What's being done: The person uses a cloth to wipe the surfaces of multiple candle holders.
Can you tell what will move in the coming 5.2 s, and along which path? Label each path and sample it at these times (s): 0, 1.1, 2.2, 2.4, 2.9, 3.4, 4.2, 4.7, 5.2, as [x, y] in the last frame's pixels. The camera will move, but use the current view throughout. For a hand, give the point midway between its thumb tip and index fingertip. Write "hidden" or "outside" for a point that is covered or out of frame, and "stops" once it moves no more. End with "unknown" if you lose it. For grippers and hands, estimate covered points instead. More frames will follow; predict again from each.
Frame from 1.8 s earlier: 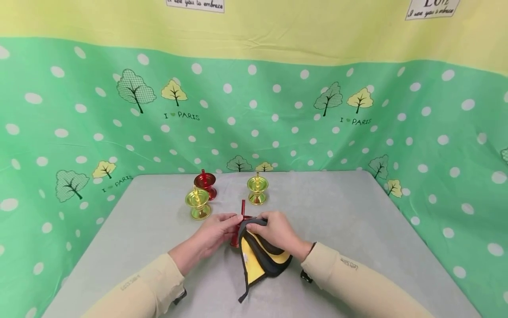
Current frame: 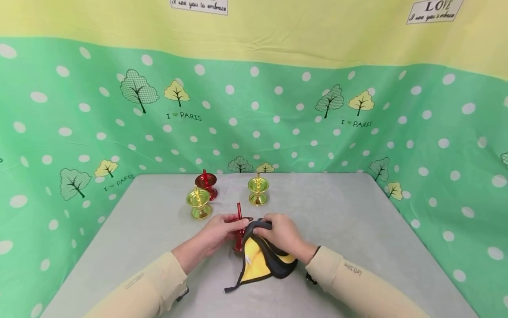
red metallic candle holder: [240, 231] [248, 223] [249, 225] [247, 232] [246, 235] [243, 234] [243, 236] stops
gray and yellow cloth: [264, 254] [267, 257] [267, 259] [268, 258] [269, 259] [266, 260] [268, 265] stops
right hand: [253, 232] [258, 233] [258, 234] [262, 233] [258, 236] [256, 235] [253, 242] stops

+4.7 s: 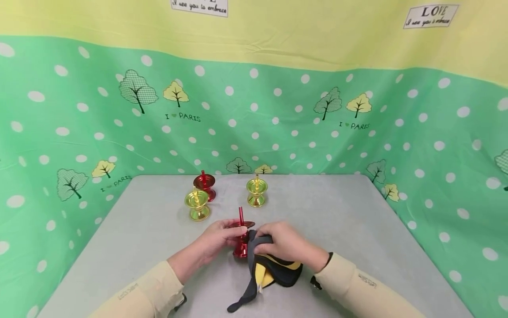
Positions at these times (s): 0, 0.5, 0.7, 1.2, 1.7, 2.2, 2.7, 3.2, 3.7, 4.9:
red metallic candle holder: [241, 238] [240, 238] [239, 238] [244, 229] [242, 232] [243, 232] [243, 228] [244, 234] [245, 218] [254, 226]
gray and yellow cloth: [270, 266] [268, 267] [265, 268] [263, 264] [264, 261] [263, 263] [263, 261] [265, 264] [268, 249] [281, 253]
left hand: [242, 227] [240, 228] [242, 227] [241, 219] [245, 222] [241, 223] [243, 224] [247, 226] [241, 209] [250, 214]
right hand: [252, 250] [253, 246] [249, 244] [251, 239] [253, 234] [252, 237] [252, 236] [256, 237] [258, 232] [265, 229]

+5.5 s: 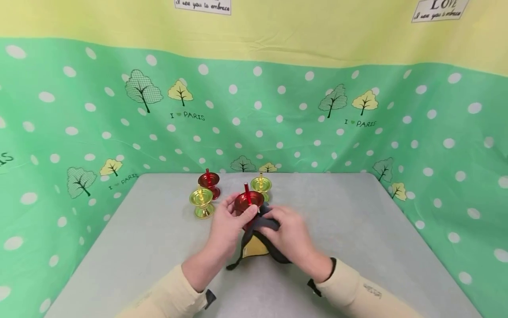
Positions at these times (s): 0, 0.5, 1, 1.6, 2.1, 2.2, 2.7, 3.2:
red metallic candle holder: [249, 208] [257, 221] [264, 231] [246, 206] [255, 212] stops
gray and yellow cloth: [259, 242] [282, 248] [299, 242] [318, 235] [319, 235] [319, 235] [356, 223] [318, 219]
left hand: [245, 200] [254, 208] [258, 217] [241, 202] [251, 210] [251, 211] [221, 211] [150, 203]

